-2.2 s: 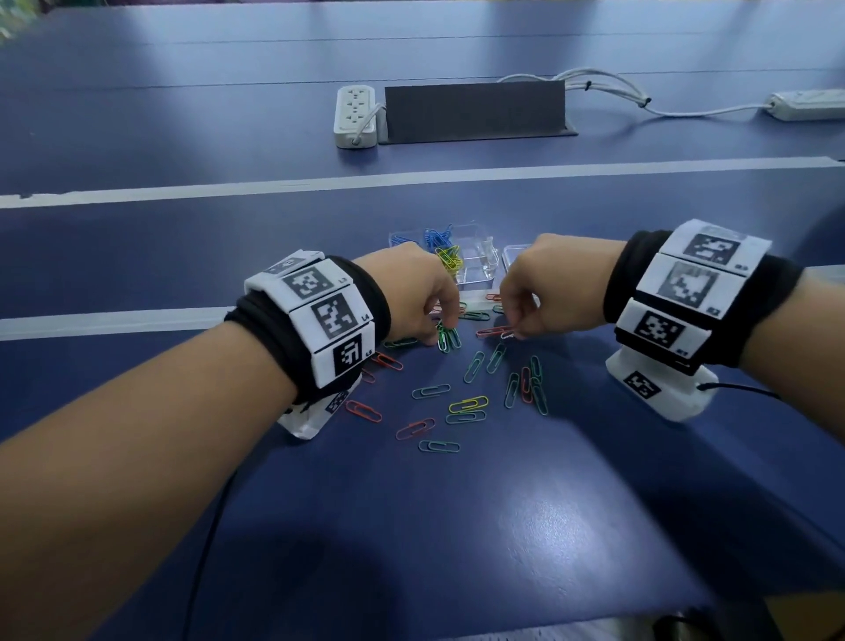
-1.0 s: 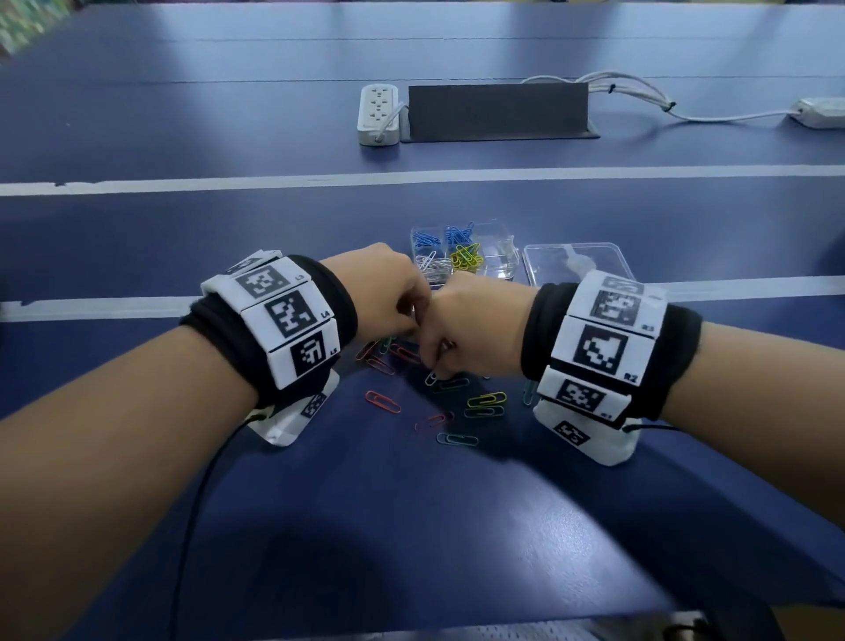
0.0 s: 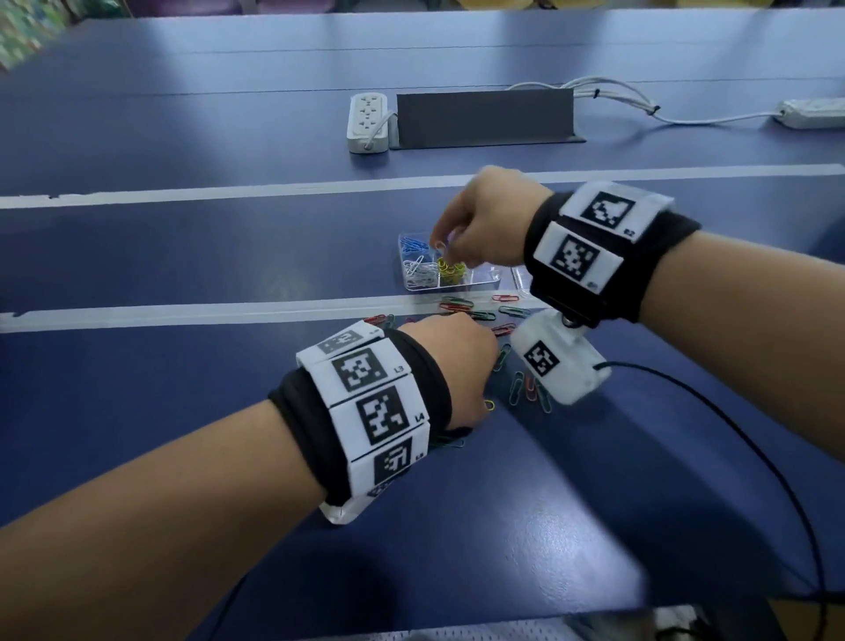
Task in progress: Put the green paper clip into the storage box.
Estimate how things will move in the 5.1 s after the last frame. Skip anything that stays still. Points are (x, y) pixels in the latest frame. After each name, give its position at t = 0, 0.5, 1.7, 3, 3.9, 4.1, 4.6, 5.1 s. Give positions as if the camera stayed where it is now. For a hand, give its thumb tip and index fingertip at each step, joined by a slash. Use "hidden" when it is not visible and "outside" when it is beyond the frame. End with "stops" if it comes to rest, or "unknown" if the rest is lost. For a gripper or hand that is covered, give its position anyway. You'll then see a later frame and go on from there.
left hand: (490, 393)/(473, 389) (481, 393)/(467, 389) (443, 262)/(466, 260) (413, 316)/(411, 303) (387, 317)/(368, 317) (381, 308)/(375, 302) (354, 289)/(359, 300) (372, 328)/(361, 327)
right hand: (443, 255)/(425, 246) (412, 235)/(413, 231) (498, 282)/(479, 288) (460, 229)/(441, 232) (452, 322)/(462, 330) (461, 277)/(441, 285) (457, 290)/(464, 297) (471, 297)/(474, 305)

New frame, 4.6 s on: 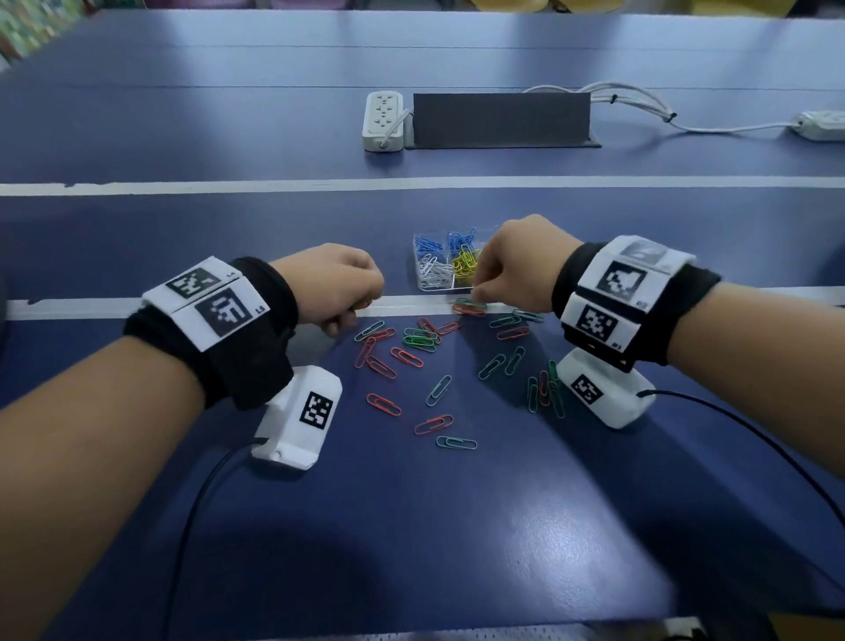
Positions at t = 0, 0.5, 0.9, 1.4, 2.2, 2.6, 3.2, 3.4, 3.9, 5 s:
bunch of green paper clips: (421, 340) (421, 340) (421, 340) (423, 343) hidden hidden (500, 268) stops
left hand: (370, 288)/(375, 298) (386, 327)/(375, 325) (383, 309)/(374, 312) (432, 317)/(413, 324) (456, 262)/(459, 264) (507, 233)/(509, 249) (503, 235)/(522, 229) (494, 264)/(491, 266) (510, 351)/(491, 347) (511, 343)/(513, 350)
right hand: (472, 291)/(478, 299) (486, 299)/(489, 307) (498, 285)/(506, 301) (489, 315)/(497, 323) (500, 221)/(483, 228) (540, 220)/(522, 227) (548, 242)/(529, 251) (530, 305)/(538, 306) (547, 325)/(521, 326) (576, 373)/(565, 386)

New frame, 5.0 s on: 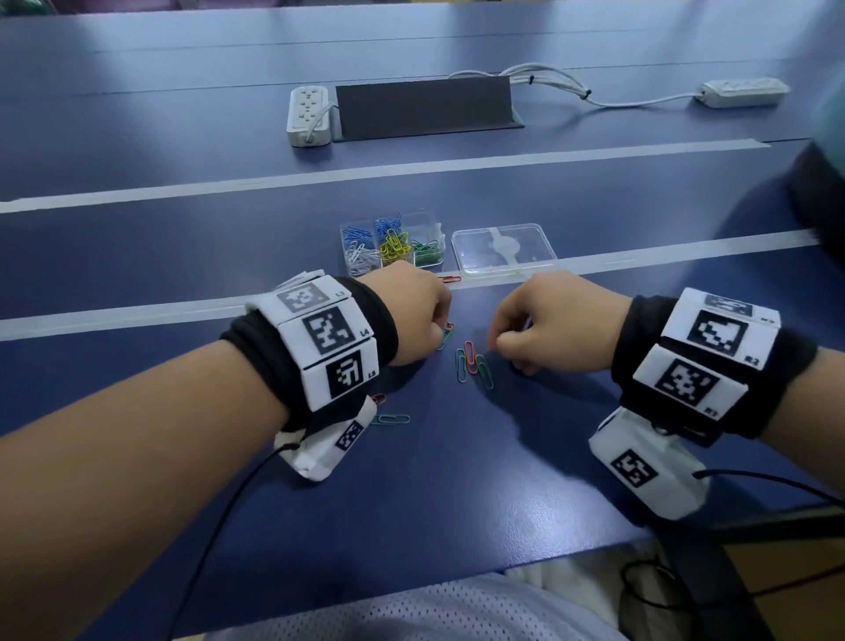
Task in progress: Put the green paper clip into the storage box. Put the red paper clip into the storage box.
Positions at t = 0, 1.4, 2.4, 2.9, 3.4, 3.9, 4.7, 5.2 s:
green paper clip: (391, 419) (391, 419) (391, 419) (391, 419) (391, 419) (388, 400) hidden hidden
left hand: (436, 318)/(442, 325) (394, 226)/(405, 210) (435, 201)/(444, 189) (353, 340)/(356, 342) (346, 321)/(344, 319) (353, 324)/(362, 324) (376, 347)/(392, 352) (411, 213)/(427, 216)
right hand: (499, 339)/(491, 353) (422, 215)/(402, 204) (444, 243)/(427, 254) (446, 372)/(444, 376) (387, 389)/(383, 397) (395, 392)/(361, 390) (435, 213)/(416, 219) (446, 192)/(419, 207)

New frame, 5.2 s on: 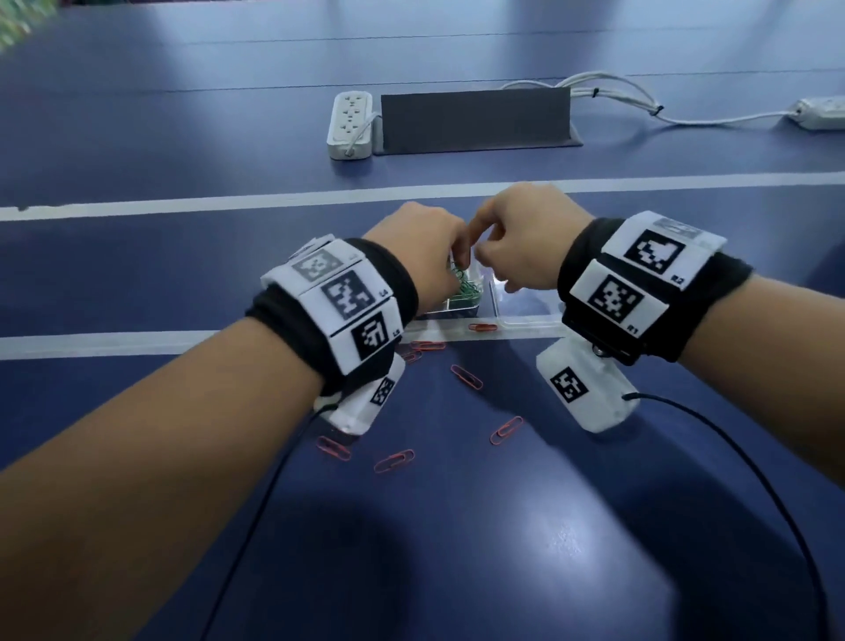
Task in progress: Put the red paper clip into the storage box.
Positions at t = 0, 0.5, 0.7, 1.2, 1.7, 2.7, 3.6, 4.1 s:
left hand: (450, 261)/(467, 261) (459, 249)/(492, 252) (455, 255)/(489, 254) (375, 358)/(386, 346) (350, 365)/(350, 350) (341, 351)/(367, 344) (335, 402)/(328, 384) (308, 374)/(333, 378)
right hand: (490, 238)/(459, 252) (517, 262)/(495, 259) (518, 270)/(490, 281) (490, 328)/(483, 339) (447, 322)/(422, 328) (404, 366)/(404, 353) (365, 363)/(361, 357) (370, 362)/(367, 376)

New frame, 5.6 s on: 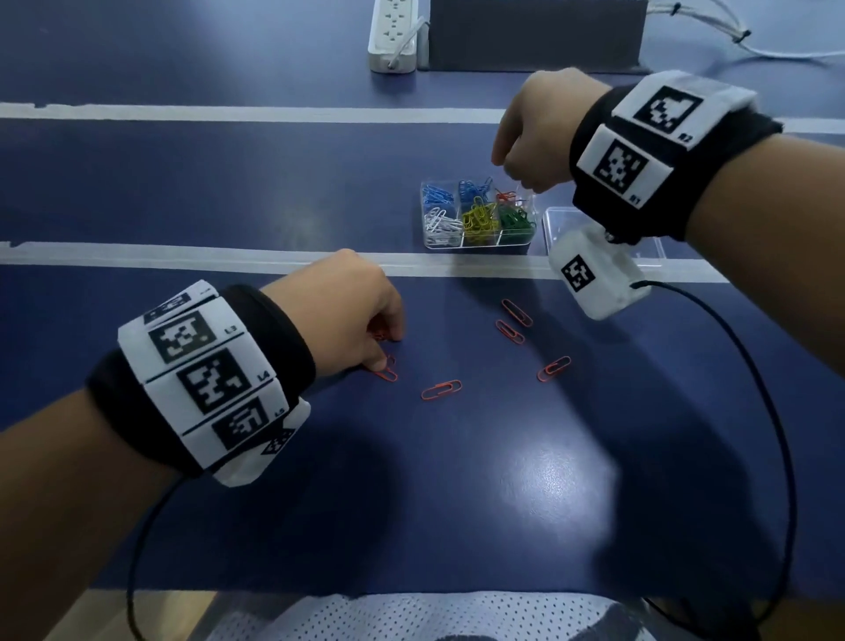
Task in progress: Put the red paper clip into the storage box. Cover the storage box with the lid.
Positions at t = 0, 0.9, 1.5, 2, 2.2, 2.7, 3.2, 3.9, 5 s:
red paper clip: (441, 390) (441, 390) (441, 390) (441, 390) (441, 390) (452, 393) (530, 201) hidden hidden
red paper clip: (383, 370) (446, 256) hidden hidden hidden hidden hidden hidden hidden
left hand: (392, 358)/(406, 336) (435, 267)/(453, 262) (527, 205)/(535, 192) (545, 176)/(549, 159) (524, 250)/(511, 245) (461, 390)/(441, 385) (518, 195)/(518, 200) (450, 244)/(425, 168) (431, 248)/(418, 181)
right hand: (516, 147)/(509, 159) (515, 313)/(496, 304) (575, 330)/(542, 331) (543, 371)/(523, 359) (551, 374)/(525, 374) (540, 362)/(515, 358) (568, 253)/(553, 255) (518, 159)/(503, 158) (589, 275)/(574, 188)

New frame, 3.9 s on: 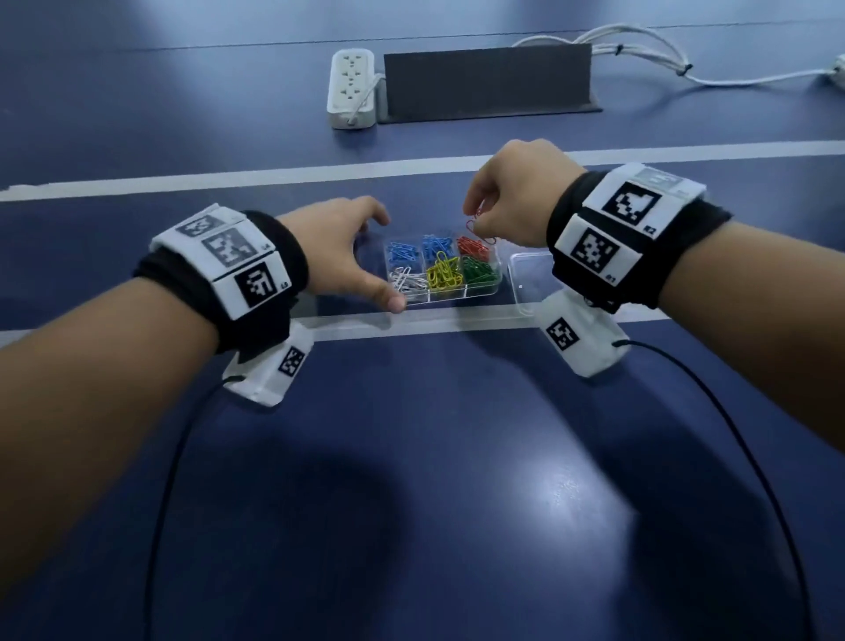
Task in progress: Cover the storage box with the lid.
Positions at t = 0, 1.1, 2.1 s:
clear plastic lid: (539, 280) (558, 276) (433, 260)
right hand: (477, 214)/(462, 212) (557, 320)/(535, 235) (428, 289)/(407, 218)

